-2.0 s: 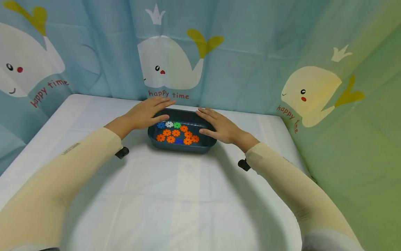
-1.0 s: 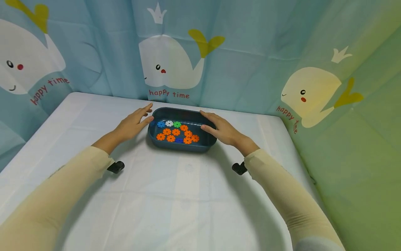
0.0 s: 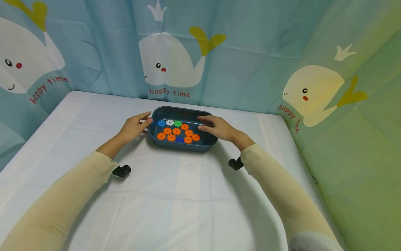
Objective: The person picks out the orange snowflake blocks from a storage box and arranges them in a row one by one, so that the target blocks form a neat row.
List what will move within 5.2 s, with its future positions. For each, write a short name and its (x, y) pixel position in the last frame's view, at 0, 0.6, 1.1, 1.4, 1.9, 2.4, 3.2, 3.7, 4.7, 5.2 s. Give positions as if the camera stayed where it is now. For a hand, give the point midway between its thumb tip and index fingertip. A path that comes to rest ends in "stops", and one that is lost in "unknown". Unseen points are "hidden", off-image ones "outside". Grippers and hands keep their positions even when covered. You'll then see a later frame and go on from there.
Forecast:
right hand: (206, 122) (204, 128) (204, 131) stops

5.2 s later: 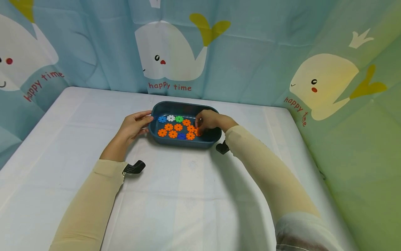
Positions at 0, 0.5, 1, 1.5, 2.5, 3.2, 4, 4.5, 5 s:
orange snowflake block: (198, 132) (200, 129) (204, 127) (207, 124) (214, 120) (219, 116) (227, 117) (228, 119) (228, 122)
right hand: (206, 130) (208, 129) (210, 125) (214, 122) (221, 118) (226, 114) (234, 115) (237, 116) (237, 121)

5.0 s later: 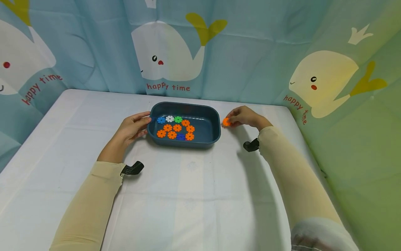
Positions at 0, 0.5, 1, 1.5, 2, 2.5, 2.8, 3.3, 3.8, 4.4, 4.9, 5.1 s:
right hand: (236, 120) (235, 122) (236, 123) (236, 119) (226, 113) (217, 113) (209, 116) (200, 121) (198, 124) stops

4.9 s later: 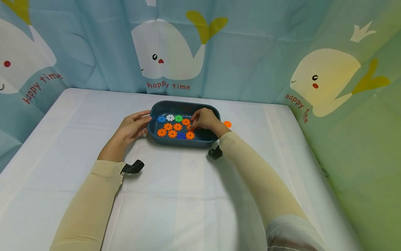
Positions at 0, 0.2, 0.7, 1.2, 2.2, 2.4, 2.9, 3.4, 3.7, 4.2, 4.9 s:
orange snowflake block: (190, 128) (190, 128) (191, 128) (191, 127) (195, 127) (196, 125) (199, 122) (205, 119) (208, 117) (214, 114) (221, 115)
right hand: (198, 126) (199, 125) (199, 126) (200, 127) (202, 125) (203, 123) (208, 121) (212, 118) (216, 115) (223, 112) (229, 113)

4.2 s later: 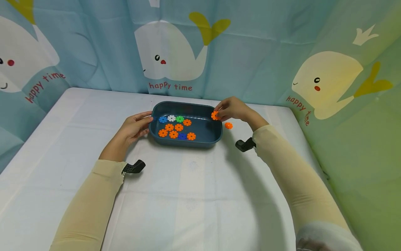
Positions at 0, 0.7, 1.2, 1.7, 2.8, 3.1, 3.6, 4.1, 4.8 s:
orange snowflake block: (216, 115) (222, 116) (228, 117) (232, 119) (236, 124) stops
right hand: (224, 113) (231, 114) (237, 115) (241, 117) (246, 123) (246, 124) (247, 125) (246, 122) (223, 113)

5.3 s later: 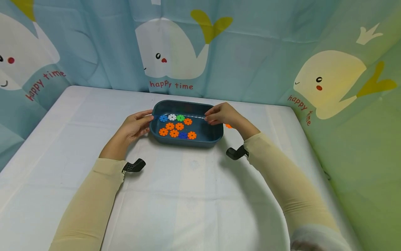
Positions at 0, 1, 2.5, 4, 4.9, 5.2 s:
orange snowflake block: (192, 135) (192, 135) (192, 135) (197, 133) (201, 130) (204, 129)
right hand: (213, 118) (201, 130) (200, 134) (205, 132) (209, 129) (212, 128)

